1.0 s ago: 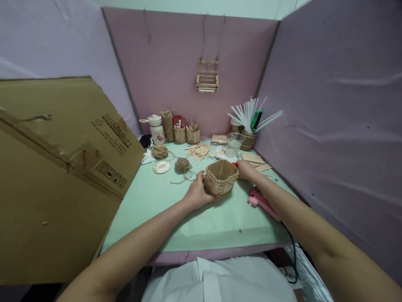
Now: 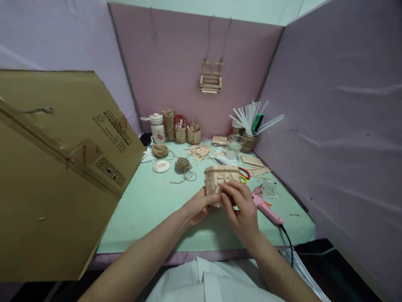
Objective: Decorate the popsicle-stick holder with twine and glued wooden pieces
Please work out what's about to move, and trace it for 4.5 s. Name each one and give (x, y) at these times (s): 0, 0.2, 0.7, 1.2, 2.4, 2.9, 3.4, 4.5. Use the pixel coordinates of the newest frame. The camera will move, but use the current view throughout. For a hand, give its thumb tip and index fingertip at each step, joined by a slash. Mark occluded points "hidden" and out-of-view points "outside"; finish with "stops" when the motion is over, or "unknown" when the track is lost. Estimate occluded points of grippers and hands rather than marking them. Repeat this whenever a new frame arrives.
popsicle-stick holder: (222, 184) (222, 186) (222, 188) (222, 188) (224, 190) (219, 183) (208, 174) (208, 177)
pink hot glue gun: (266, 209) (266, 209) (266, 209) (266, 209) (266, 209) (263, 204) (271, 201) (247, 206)
left hand: (225, 197)/(227, 185) (225, 198)/(229, 185) (227, 200)/(228, 184) (225, 197)/(226, 183) (223, 194)/(217, 182) (222, 195)/(215, 178) (208, 181)/(206, 172) (213, 188)/(211, 173)
right hand: (225, 194)/(220, 185) (226, 196)/(221, 193) (228, 197)/(226, 199) (229, 197)/(228, 201) (262, 199)/(262, 194) (259, 207)/(265, 208) (271, 206)/(254, 207) (245, 213)/(236, 212)

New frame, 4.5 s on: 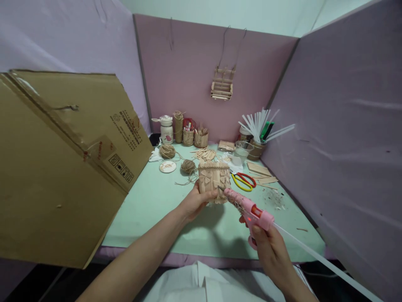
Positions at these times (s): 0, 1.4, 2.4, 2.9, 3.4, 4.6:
pink hot glue gun: (254, 213) hidden (280, 221) stops
left hand: (219, 192)/(217, 177) (215, 184)/(213, 173) (220, 190)/(221, 179) stops

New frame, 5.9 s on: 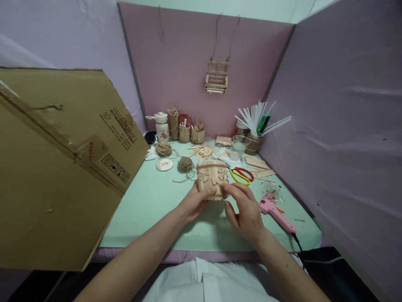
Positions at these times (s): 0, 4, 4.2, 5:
popsicle-stick holder: (212, 180) (214, 182) (212, 177) (224, 179)
left hand: (218, 188)/(218, 177) (220, 190)/(216, 176) (213, 183)/(214, 175) (221, 197)/(216, 173)
right hand: (228, 201)/(223, 188) (240, 208)/(251, 206) (250, 198)/(264, 196) (222, 198)/(243, 172)

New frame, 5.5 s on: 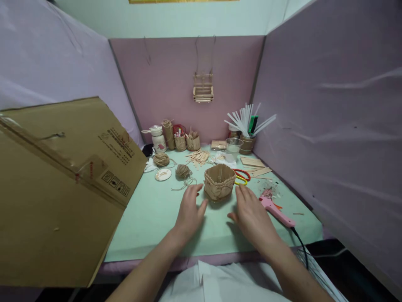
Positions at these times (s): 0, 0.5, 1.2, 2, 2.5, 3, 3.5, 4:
left hand: (206, 199)/(206, 186) (232, 237)/(237, 232) (237, 245)/(244, 243) (236, 243)/(241, 239) (236, 244)/(238, 234) (234, 244)/(234, 228) (192, 200)/(193, 195) (172, 190)/(174, 193)
right hand: (232, 209)/(231, 186) (229, 224)/(219, 205) (236, 220)/(224, 200) (233, 222)/(223, 201) (233, 220)/(223, 200) (228, 222)/(220, 204) (223, 201)/(220, 185) (225, 189)/(217, 185)

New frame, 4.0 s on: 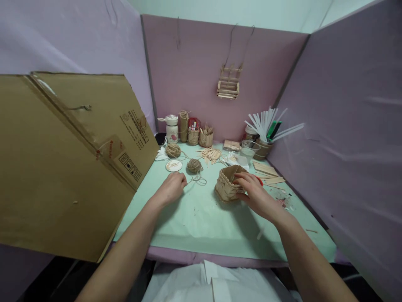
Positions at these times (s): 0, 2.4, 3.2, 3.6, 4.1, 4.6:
popsicle-stick holder: (231, 183) (231, 183) (236, 185) (234, 178) (225, 172) (227, 174)
left hand: (184, 182)/(185, 186) (199, 167)/(201, 155) (226, 198)/(231, 169) (231, 195)/(231, 170) (229, 179)/(221, 167) (230, 182)/(222, 168)
right hand: (238, 191)/(231, 185) (275, 226)/(276, 232) (250, 192)/(248, 196) (255, 177)/(252, 182) (242, 187)/(241, 190) (240, 190)/(237, 193)

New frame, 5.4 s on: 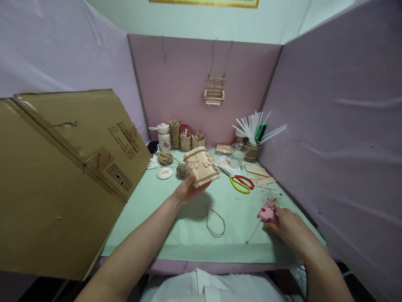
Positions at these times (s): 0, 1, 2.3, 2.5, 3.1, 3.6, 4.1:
popsicle-stick holder: (201, 166) (208, 174) stops
pink hot glue gun: (269, 216) (258, 201) (234, 204) stops
left hand: (196, 172)/(205, 165) (207, 182)/(205, 165) (213, 189)/(203, 165) stops
right hand: (266, 220)/(271, 214) (259, 210)/(246, 205) (237, 216)/(227, 206) stops

